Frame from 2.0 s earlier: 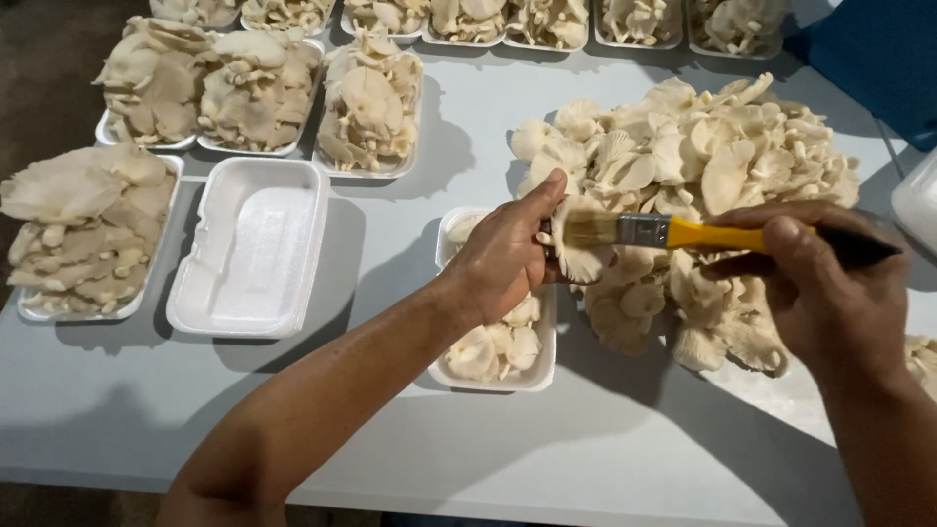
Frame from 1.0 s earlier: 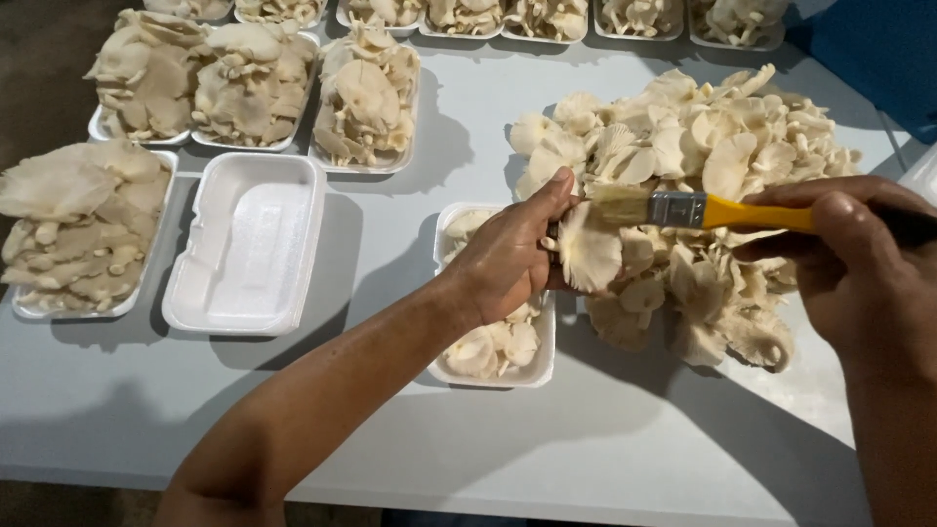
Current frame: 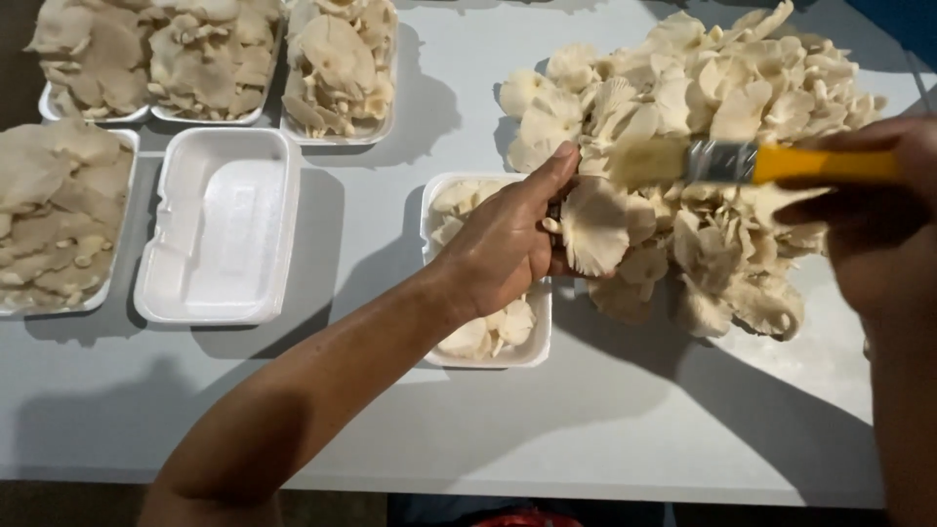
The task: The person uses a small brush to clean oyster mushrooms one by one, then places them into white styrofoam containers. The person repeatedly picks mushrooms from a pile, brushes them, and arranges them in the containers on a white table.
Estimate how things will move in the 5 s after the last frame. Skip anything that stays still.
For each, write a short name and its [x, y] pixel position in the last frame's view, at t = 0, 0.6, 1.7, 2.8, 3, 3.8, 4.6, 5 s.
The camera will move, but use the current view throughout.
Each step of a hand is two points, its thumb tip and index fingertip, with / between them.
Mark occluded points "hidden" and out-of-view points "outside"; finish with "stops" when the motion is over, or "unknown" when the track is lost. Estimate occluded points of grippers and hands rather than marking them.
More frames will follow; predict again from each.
yellow-handled paintbrush: [802, 165] [814, 146] [745, 191] [757, 199] [760, 195] [755, 184] [744, 206] [762, 195]
cream oyster mushroom: [591, 225] [591, 220] [594, 219] [600, 218] [601, 232] [607, 227] [590, 198] [580, 189]
left hand: [562, 175]/[571, 149] [561, 150]/[580, 148] [567, 148]/[583, 132] [551, 134]/[590, 131] [563, 138]/[610, 157] [589, 151]/[652, 180] [569, 171]/[583, 154] [556, 167]/[553, 148]
right hand: [893, 140]/[843, 149] [892, 122]/[844, 126] [824, 168]/[774, 173] [843, 175]/[786, 183] [840, 168]/[786, 173] [828, 159]/[790, 165] [818, 177]/[777, 185] [833, 169]/[789, 174]

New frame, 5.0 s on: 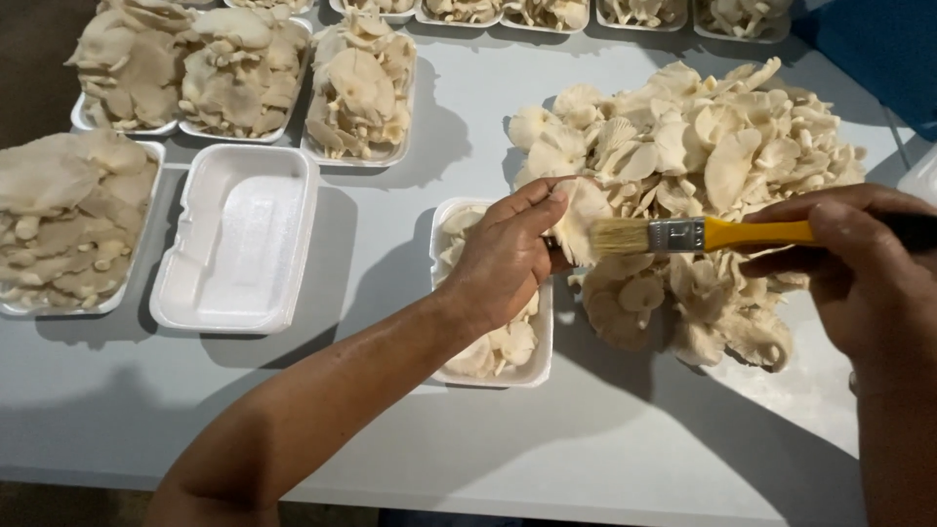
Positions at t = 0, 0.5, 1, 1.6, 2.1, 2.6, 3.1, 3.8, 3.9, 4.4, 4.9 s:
yellow-handled paintbrush: [753, 234] [726, 248] [779, 234] [757, 227] [785, 227] [822, 206] [781, 245] [800, 232] [808, 229] [802, 229] [786, 237]
cream oyster mushroom: [583, 220] [583, 221] [582, 225] [594, 240] [604, 245] [602, 240] [603, 251] [548, 183] [541, 177] [504, 210] [500, 225]
left hand: [562, 199]/[557, 180] [564, 197]/[559, 179] [567, 201]/[560, 184] [577, 212]/[570, 194] [586, 217]/[611, 196] [583, 215]/[607, 194] [590, 215]/[626, 200] [570, 178]/[572, 170] [555, 169]/[552, 160] [497, 185]/[496, 176] [466, 206]/[467, 216]
right hand: [816, 213]/[776, 215] [787, 226]/[750, 224] [855, 209]/[816, 218] [825, 201]/[784, 211] [854, 197]/[794, 204] [914, 190]/[849, 188] [867, 217]/[813, 222] [879, 209]/[826, 204] [891, 206]/[834, 202] [886, 201]/[828, 204] [859, 210]/[807, 208]

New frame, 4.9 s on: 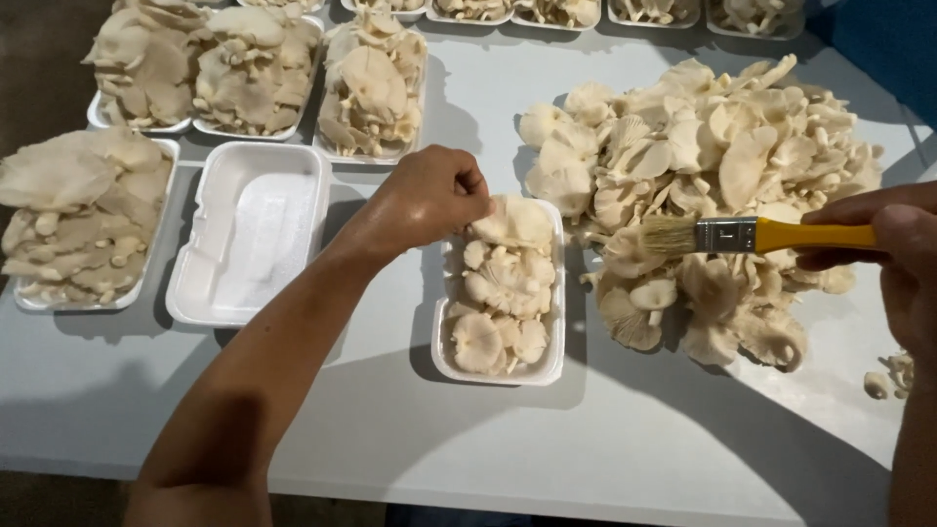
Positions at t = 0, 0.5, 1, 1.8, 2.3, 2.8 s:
yellow-handled paintbrush: [804, 236] [798, 239] [799, 238] [825, 237] [871, 207] [868, 207]
left hand: [480, 204]/[481, 214] [512, 212]/[531, 197] [492, 242]/[514, 236] [510, 254]/[520, 216] [643, 334]/[628, 360] [647, 320]/[654, 320]
right hand: [879, 209]/[826, 206] [868, 212]/[820, 208] [874, 216]/[826, 208] [906, 209]/[848, 207] outside/[903, 181] outside/[898, 179]

